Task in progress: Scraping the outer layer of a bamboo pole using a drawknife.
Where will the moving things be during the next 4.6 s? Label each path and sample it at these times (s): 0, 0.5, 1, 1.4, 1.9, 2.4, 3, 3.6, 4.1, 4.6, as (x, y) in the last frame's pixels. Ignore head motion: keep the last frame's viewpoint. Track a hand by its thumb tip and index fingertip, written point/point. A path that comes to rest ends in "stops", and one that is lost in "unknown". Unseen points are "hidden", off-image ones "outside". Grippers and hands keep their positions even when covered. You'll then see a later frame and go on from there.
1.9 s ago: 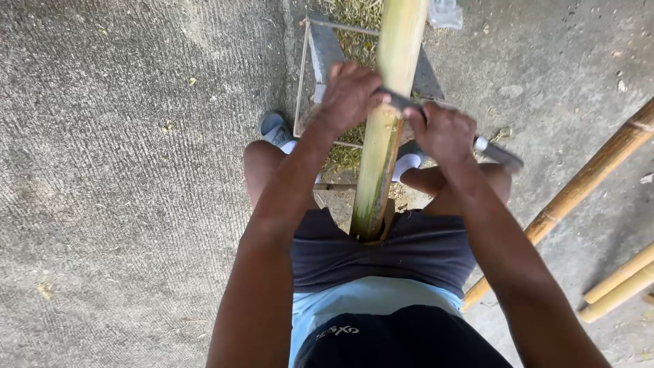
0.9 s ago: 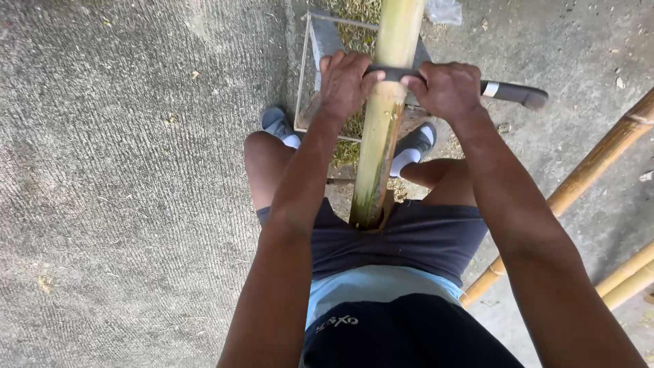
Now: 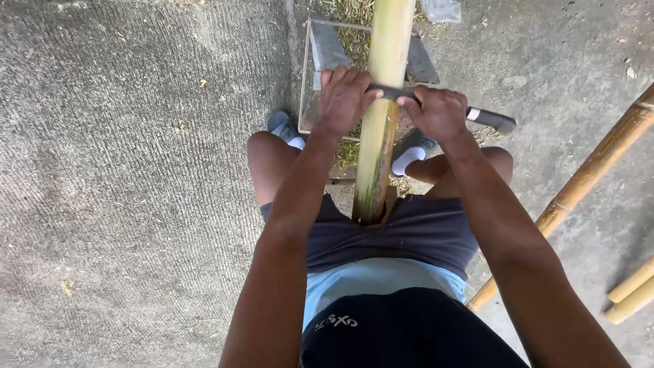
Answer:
long dark-handled knife (drawknife): (399, 94) (380, 179) (384, 139) (380, 95) (374, 135) (370, 150) (380, 114) (384, 113) (379, 138) (371, 172)
left hand: (380, 95)/(368, 84) (365, 181)/(350, 177) (355, 137)/(340, 133) (352, 91)/(336, 80) (345, 135)/(329, 128) (340, 154)/(325, 151) (350, 116)/(337, 106) (359, 111)/(347, 100) (356, 138)/(342, 131) (347, 176)/(330, 173)
right hand: (397, 99)/(417, 103) (382, 184)/(402, 182) (395, 145)/(409, 148) (390, 102)/(405, 109) (383, 141)/(402, 145) (382, 156)/(393, 160) (390, 120)/(405, 125) (395, 120)/(405, 123) (388, 144)/(401, 147) (386, 176)/(395, 174)

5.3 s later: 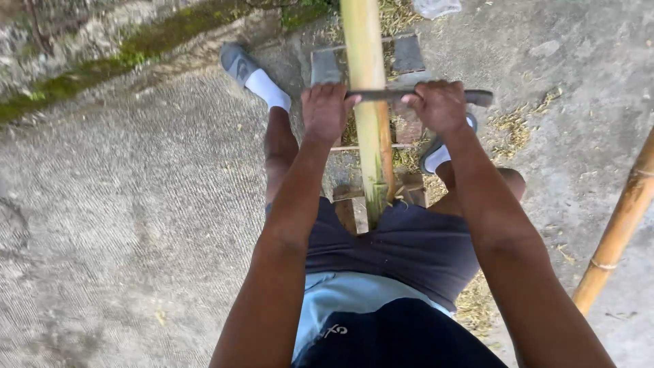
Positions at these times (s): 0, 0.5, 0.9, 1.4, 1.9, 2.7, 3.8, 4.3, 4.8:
long dark-handled knife (drawknife): (388, 95) (397, 105) (404, 180) (394, 93) (390, 151) (397, 91) (394, 143) (397, 143) (395, 100)
left hand: (360, 99)/(345, 96) (368, 111)/(352, 106) (376, 188)/(361, 183) (375, 100)/(361, 97) (373, 157)/(358, 152) (381, 92)/(366, 84) (379, 148)/(364, 143) (381, 148)/(367, 141) (382, 103)/(369, 94)
right hand: (401, 98)/(419, 103) (411, 110)/(427, 113) (420, 180)/(434, 177) (399, 102)/(425, 101) (397, 153)/(417, 152) (400, 94)/(420, 97) (399, 146)/(415, 146) (404, 148)/(416, 147) (400, 102)/(413, 102)

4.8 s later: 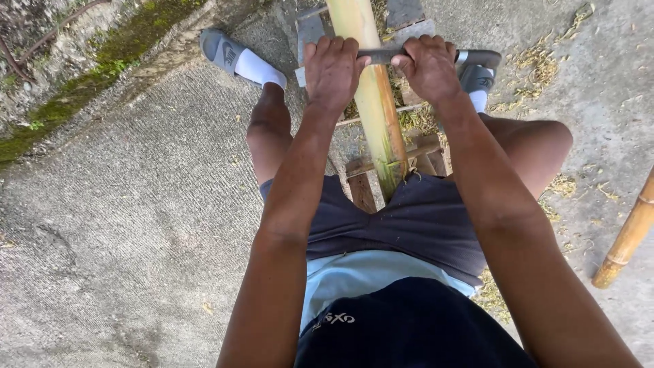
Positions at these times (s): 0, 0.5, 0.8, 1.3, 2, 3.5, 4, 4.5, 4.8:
long dark-handled knife (drawknife): (385, 56) (390, 98) (397, 151) (383, 58) (390, 103) (391, 121) (403, 177) (381, 67) (382, 64)
left hand: (370, 62)/(353, 55) (373, 105)/(356, 101) (382, 162)/(367, 159) (365, 68)/(347, 64) (375, 110)/(357, 105) (375, 131)/(359, 129) (385, 189)/(374, 185) (364, 74)/(346, 67) (369, 68)/(352, 57)
right hand: (392, 57)/(408, 54) (396, 100)/(410, 99) (408, 152)/(419, 148) (392, 59)/(405, 56) (398, 105)/(409, 102) (401, 123)/(414, 121) (418, 176)/(424, 169) (389, 73)/(403, 69) (388, 70)/(404, 67)

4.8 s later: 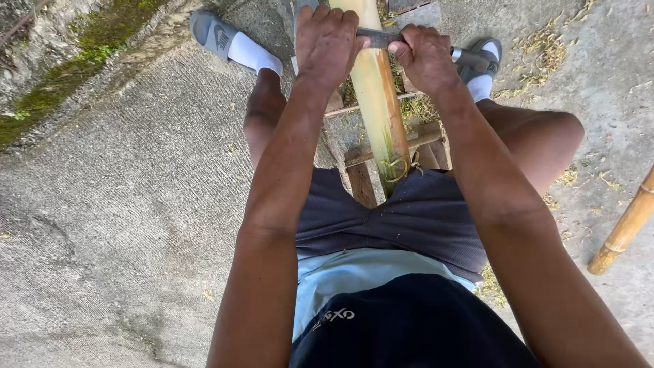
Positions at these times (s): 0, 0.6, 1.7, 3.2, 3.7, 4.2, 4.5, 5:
long dark-handled knife (drawknife): (381, 39) (391, 83) (387, 55) (384, 66) (394, 122) (392, 110) (379, 71) (389, 113)
left hand: (367, 43)/(349, 31) (380, 87)/(358, 81) (374, 61)/(355, 51) (369, 74)/(351, 66) (380, 131)/(361, 129) (377, 121)/(356, 119) (364, 80)/(345, 77) (374, 125)/(356, 123)
right hand: (387, 45)/(404, 43) (397, 85)/(411, 94) (392, 60)/(408, 58) (391, 70)/(405, 63) (401, 123)/(416, 120) (401, 112)/(413, 107) (388, 74)/(400, 67) (397, 114)/(411, 110)

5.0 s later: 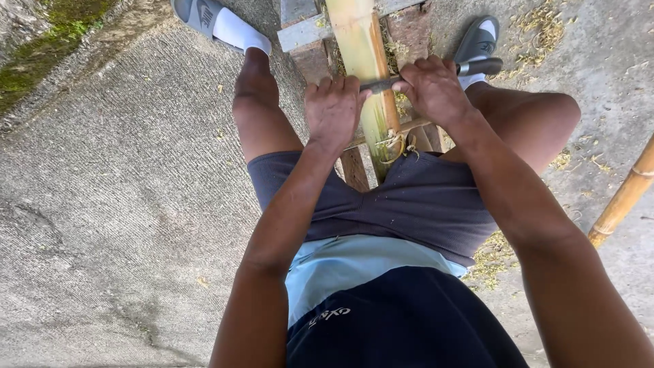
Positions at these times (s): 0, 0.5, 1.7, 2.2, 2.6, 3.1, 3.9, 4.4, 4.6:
long dark-handled knife (drawknife): (385, 84) (380, 91) (382, 99) (373, 92) (385, 137) (372, 77) (386, 149) (374, 88) (378, 100)
left hand: (370, 96)/(351, 94) (362, 106)/(345, 103) (364, 111)/(347, 113) (360, 104)/(339, 105) (373, 150)/(355, 153) (359, 87)/(338, 87) (374, 159)/(360, 150) (361, 99)/(343, 94) (365, 112)/(347, 106)
right hand: (393, 85)/(407, 82) (394, 93)/(409, 94) (396, 101)/(411, 100) (382, 93)/(401, 88) (394, 135)/(413, 132) (379, 78)/(399, 75) (393, 148)/(412, 141) (379, 91)/(405, 84) (384, 103)/(408, 98)

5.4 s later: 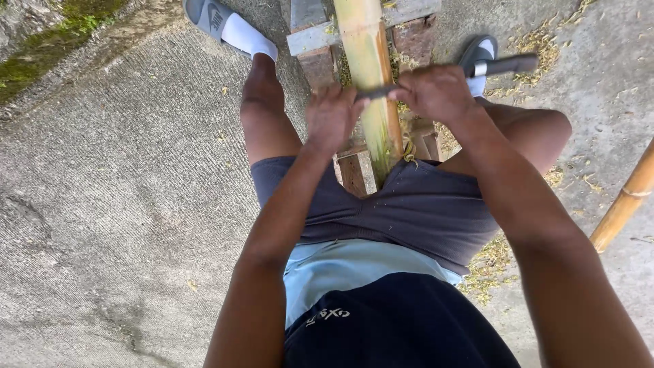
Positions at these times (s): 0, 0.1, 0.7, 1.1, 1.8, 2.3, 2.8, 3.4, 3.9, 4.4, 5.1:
long dark-handled knife (drawknife): (381, 92) (379, 74) (387, 121) (387, 128) (385, 91) (392, 143) (384, 104) (379, 105) (387, 136) (381, 98) (382, 115)
left hand: (369, 102)/(352, 100) (368, 86)/(351, 82) (374, 133)/(358, 130) (375, 135)/(357, 139) (373, 101)/(356, 98) (381, 154)/(366, 152) (371, 115)/(355, 116) (367, 114)/(351, 118) (375, 146)/(358, 146) (368, 108)/(352, 104) (371, 127)/(351, 128)
right hand: (391, 91)/(409, 94) (386, 76)/(409, 75) (394, 126)/(414, 123) (395, 131)/(406, 126) (390, 98)/(414, 95) (400, 148)/(414, 142) (391, 107)/(412, 105) (388, 108)/(406, 107) (394, 137)/(412, 130) (388, 102)/(411, 99) (393, 114)/(407, 116)

